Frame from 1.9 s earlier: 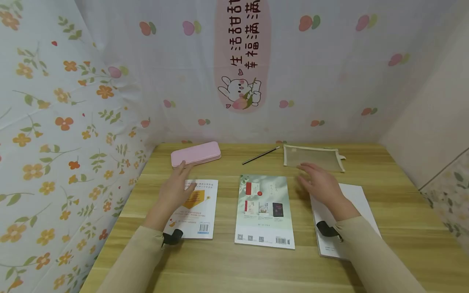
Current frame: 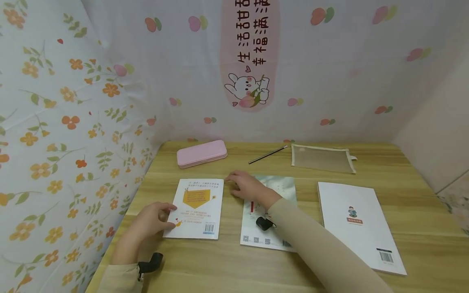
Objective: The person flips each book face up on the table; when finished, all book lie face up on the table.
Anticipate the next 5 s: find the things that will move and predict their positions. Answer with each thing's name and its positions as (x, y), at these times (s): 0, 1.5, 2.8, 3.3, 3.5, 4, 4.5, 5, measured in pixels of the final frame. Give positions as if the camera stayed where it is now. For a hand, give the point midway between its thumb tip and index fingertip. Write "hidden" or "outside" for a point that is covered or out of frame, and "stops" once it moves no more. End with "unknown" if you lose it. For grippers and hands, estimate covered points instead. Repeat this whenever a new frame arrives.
picture book with orange bear cover: (196, 208) (198, 208) (196, 195) (193, 185) (193, 181) (191, 174) (197, 184) (202, 196)
left hand: (177, 220) (177, 228) (167, 218) (159, 201) (159, 198) (153, 193) (162, 199) (169, 209)
right hand: (229, 187) (224, 188) (226, 176) (231, 168) (233, 166) (233, 163) (233, 168) (230, 179)

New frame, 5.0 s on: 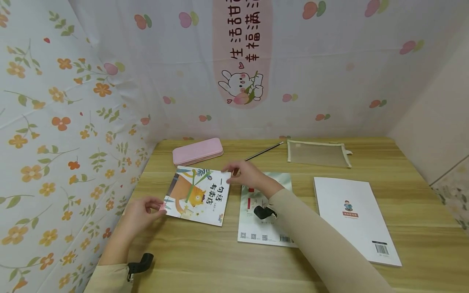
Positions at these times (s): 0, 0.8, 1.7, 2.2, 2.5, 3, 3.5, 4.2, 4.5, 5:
left hand: (165, 208) (170, 214) (176, 188) (182, 179) (182, 181) (177, 186) (171, 195) (174, 205) (176, 207) (177, 211)
right hand: (226, 177) (228, 185) (224, 204) (219, 221) (219, 223) (222, 215) (228, 205) (230, 190) (229, 187) (228, 182)

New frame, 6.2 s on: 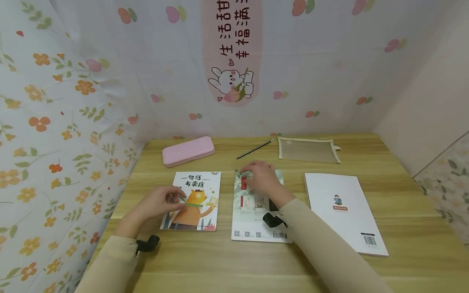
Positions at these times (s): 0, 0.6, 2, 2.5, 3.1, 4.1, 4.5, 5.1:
left hand: (187, 205) (189, 204) (228, 225) (234, 229) (234, 230) (232, 236) (227, 232) (221, 218)
right hand: (245, 177) (272, 176) (283, 182) (283, 182) (285, 181) (285, 178) (287, 178) (292, 168)

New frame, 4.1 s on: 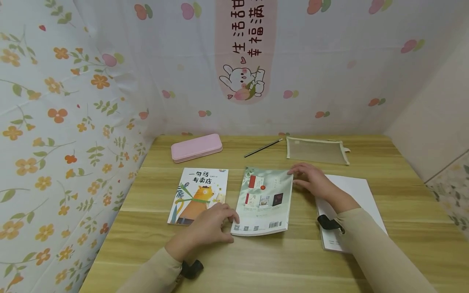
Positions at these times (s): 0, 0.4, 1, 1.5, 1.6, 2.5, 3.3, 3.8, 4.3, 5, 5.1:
white magazine with green back cover: (264, 202) (263, 199) (265, 194) (263, 186) (263, 184) (262, 175) (264, 183) (269, 194) (270, 204) stops
left hand: (239, 233) (235, 229) (228, 215) (224, 204) (224, 202) (221, 199) (227, 207) (236, 222) (240, 233) (243, 240) (243, 239)
right hand: (293, 178) (295, 178) (301, 168) (305, 163) (305, 163) (307, 156) (299, 168) (299, 175) (294, 179) stops

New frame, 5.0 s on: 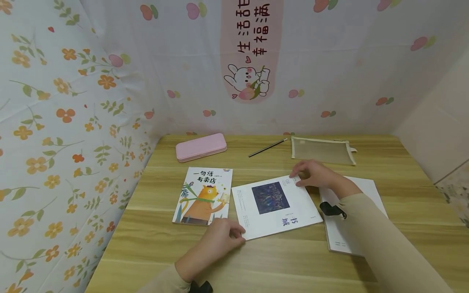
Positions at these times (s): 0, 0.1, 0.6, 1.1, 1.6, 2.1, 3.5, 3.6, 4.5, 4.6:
left hand: (247, 240) (247, 239) (239, 210) (236, 197) (237, 201) (236, 207) (247, 228) (248, 229) (257, 223) (261, 221)
right hand: (297, 182) (297, 182) (306, 191) (313, 213) (314, 212) (315, 201) (302, 178) (301, 176) (314, 184) (318, 186)

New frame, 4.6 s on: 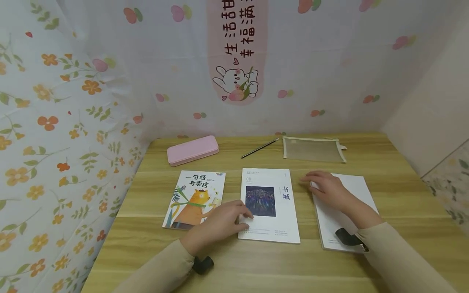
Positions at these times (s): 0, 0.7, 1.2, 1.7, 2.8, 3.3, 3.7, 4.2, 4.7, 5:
white book with small cartoon logo: (347, 212) (347, 212) (347, 212) (347, 212) (347, 212) (349, 212) (348, 212) (347, 210) (345, 202) (348, 193)
left hand: (254, 223) (295, 223) (312, 233) (322, 239) (326, 241) (324, 242) (326, 246) (320, 240) (310, 226) (310, 217)
right hand: (309, 185) (334, 190) (355, 182) (364, 184) (368, 187) (372, 185) (373, 185) (376, 182) (382, 180) (387, 173)

